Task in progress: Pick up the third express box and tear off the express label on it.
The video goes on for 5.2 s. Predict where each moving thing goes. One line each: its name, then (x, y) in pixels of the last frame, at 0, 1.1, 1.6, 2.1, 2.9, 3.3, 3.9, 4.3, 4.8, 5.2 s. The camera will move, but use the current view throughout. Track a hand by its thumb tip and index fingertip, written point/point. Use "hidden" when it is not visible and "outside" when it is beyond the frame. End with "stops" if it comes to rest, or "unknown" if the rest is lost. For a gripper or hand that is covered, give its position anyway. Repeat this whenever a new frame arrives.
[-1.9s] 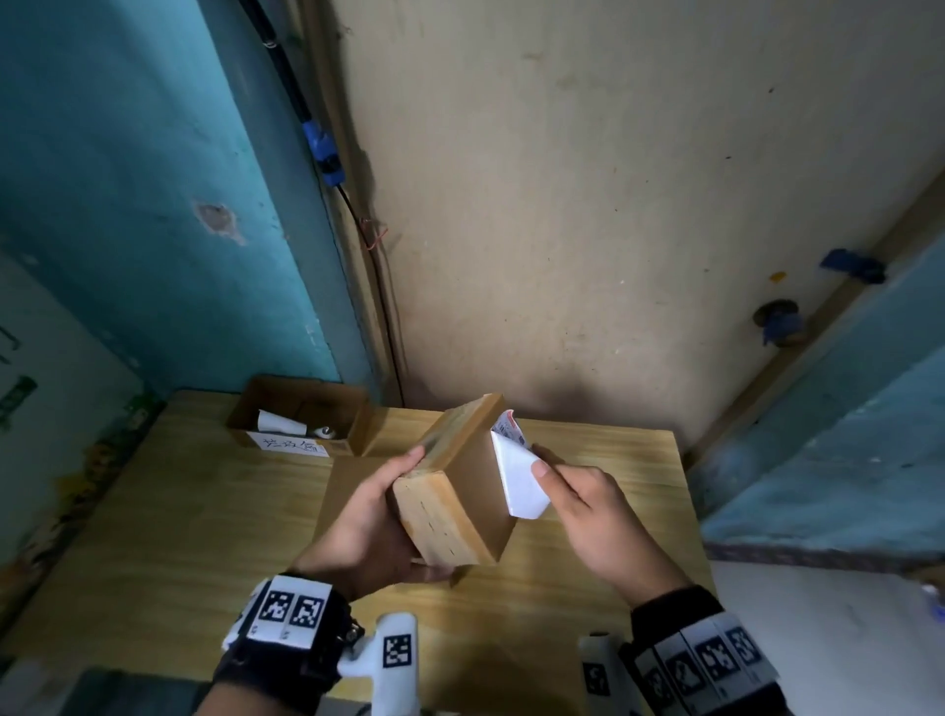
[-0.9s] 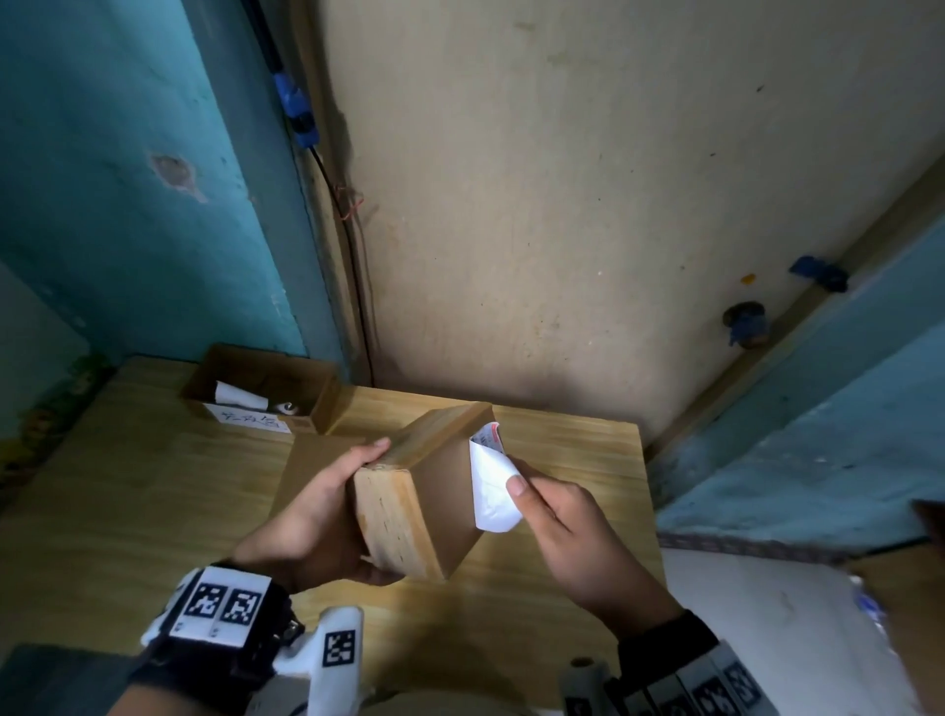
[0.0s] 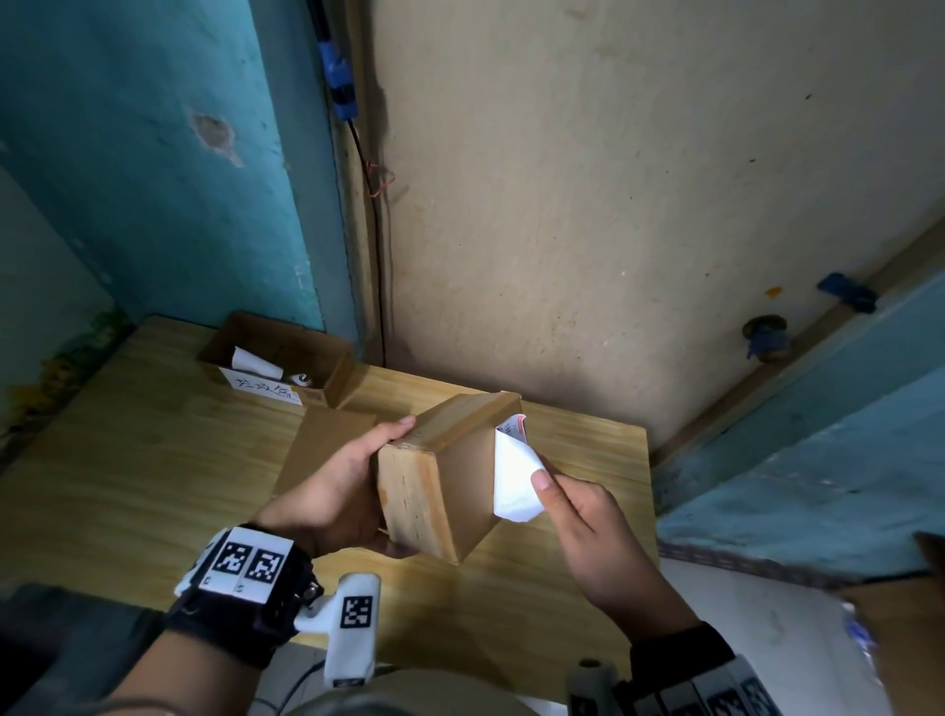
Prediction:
taped brown cardboard box: (446, 474) (444, 476) (441, 469) (435, 462) (427, 466) (424, 472) (420, 478) (424, 477) (429, 470) (433, 471)
white express label: (517, 471) (518, 471) (514, 465) (507, 456) (502, 461) (500, 469) (497, 475) (500, 474) (505, 467) (508, 469)
left hand: (413, 422)/(439, 472) (410, 419)/(440, 471) (404, 414)/(435, 461) (397, 408)/(428, 454) (386, 412)/(421, 458) (385, 417)/(420, 459) (379, 423)/(416, 468) (383, 427)/(417, 466) (389, 417)/(422, 456) (391, 418)/(424, 462)
right hand: (534, 470)/(524, 511) (537, 472)/(538, 520) (537, 469)/(536, 494) (531, 456)/(509, 469) (527, 464)/(504, 484) (526, 470)/(501, 460) (522, 477)/(494, 484) (526, 475)/(498, 497) (531, 468)/(510, 507) (538, 471)/(506, 492)

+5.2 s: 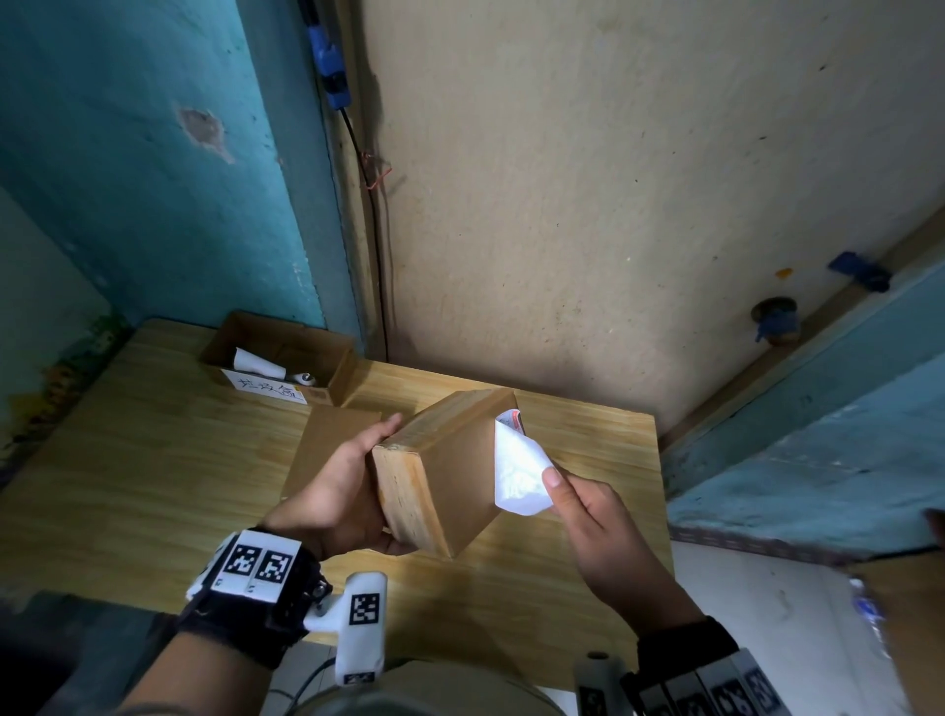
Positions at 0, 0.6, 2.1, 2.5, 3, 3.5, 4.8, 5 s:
white express label: (520, 466) (522, 461) (533, 449) (530, 447) (527, 446) (529, 454) (543, 467) (542, 466)
right hand: (550, 469)/(519, 490) (554, 457)/(537, 499) (565, 450)/(535, 477) (562, 447)/(535, 477) (556, 440)/(539, 476) (558, 458)/(533, 484) (568, 474)/(547, 474) (565, 481)/(548, 470)

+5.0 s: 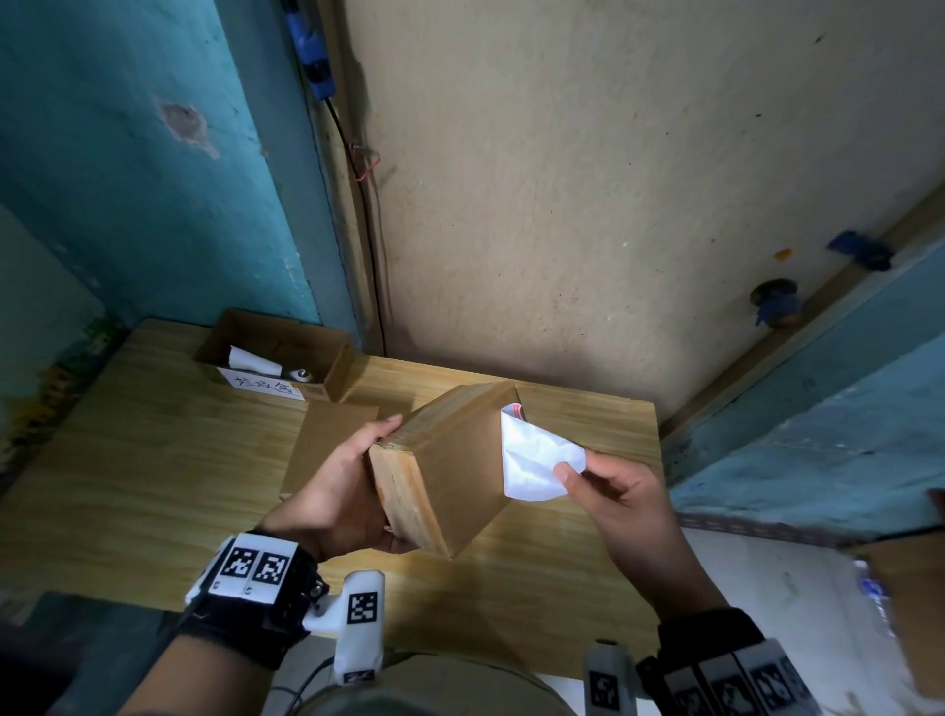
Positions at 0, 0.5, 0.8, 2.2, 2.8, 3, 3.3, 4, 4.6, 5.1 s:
white express label: (537, 456) (539, 452) (540, 452) (544, 446) (546, 446) (548, 450) (548, 456) (550, 458) (562, 453) (568, 445)
right hand: (561, 470)/(543, 459) (562, 463)/(555, 428) (566, 458)/(552, 441) (577, 451)/(575, 505) (578, 456)/(568, 500) (578, 461)/(568, 501) (576, 467)/(569, 512) (582, 469)/(572, 507) (595, 467)/(585, 501) (601, 461)/(626, 511)

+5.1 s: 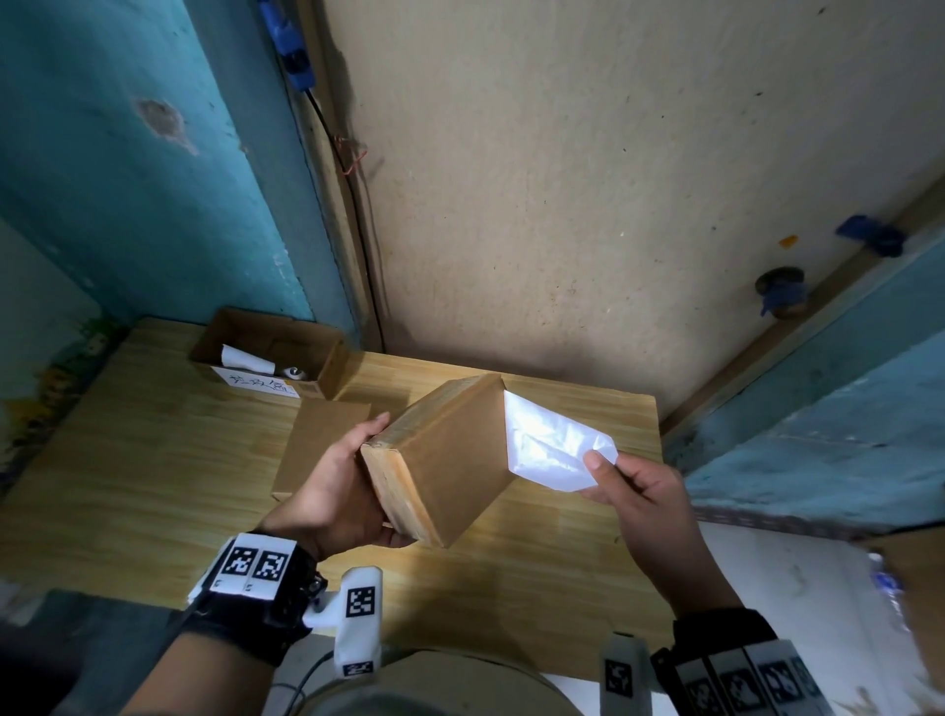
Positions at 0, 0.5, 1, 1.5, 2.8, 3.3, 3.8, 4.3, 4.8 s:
taped brown cardboard box: (437, 459) (437, 445) (429, 430) (424, 434) (480, 456) (494, 461) (472, 416) stops
white express label: (555, 444) (559, 430) (550, 424) (545, 424) (564, 435) (593, 462) (563, 455) (491, 478) (422, 438)
left hand: (389, 416)/(431, 450) (390, 404)/(429, 434) (380, 394)/(420, 424) (373, 399)/(413, 429) (453, 442)/(471, 461) (457, 457)/(486, 483) (452, 478)/(465, 493) (455, 450)/(470, 448) (381, 423)/(372, 424)
right hand: (589, 460)/(614, 512) (597, 442)/(614, 490) (581, 432)/(580, 472) (575, 430)/(577, 466) (578, 440)/(558, 465) (611, 465)/(592, 486) (580, 459)/(561, 476) (514, 475)/(510, 470) (448, 452)/(440, 434)

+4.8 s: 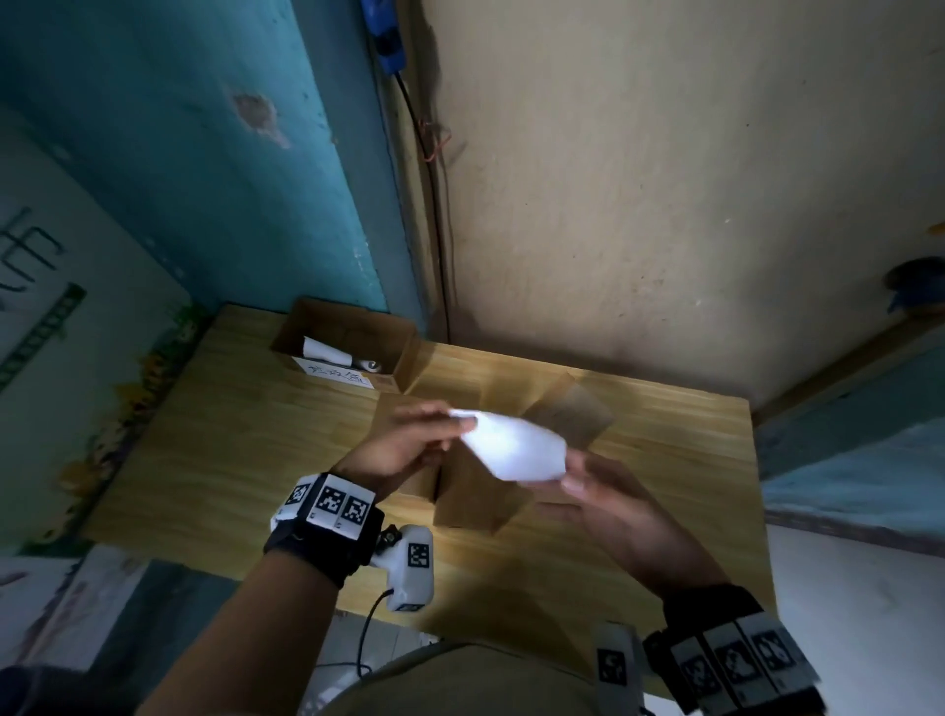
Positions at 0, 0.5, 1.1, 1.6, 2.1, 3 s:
taped brown cardboard box: (569, 415) (569, 415) (569, 415) (569, 415) (579, 437) (559, 474)
white express label: (512, 446) (387, 319) (345, 322) (370, 352) stops
left hand: (474, 431)/(463, 431) (357, 339)/(344, 327) (348, 307)/(329, 322) (455, 364)/(465, 356) (562, 448)/(573, 419) (544, 518)/(570, 525)
right hand: (558, 475)/(536, 445) (590, 424)/(570, 414) (609, 443)/(589, 428) (638, 431)/(625, 407) (605, 431)/(608, 437) (611, 492)/(596, 499)

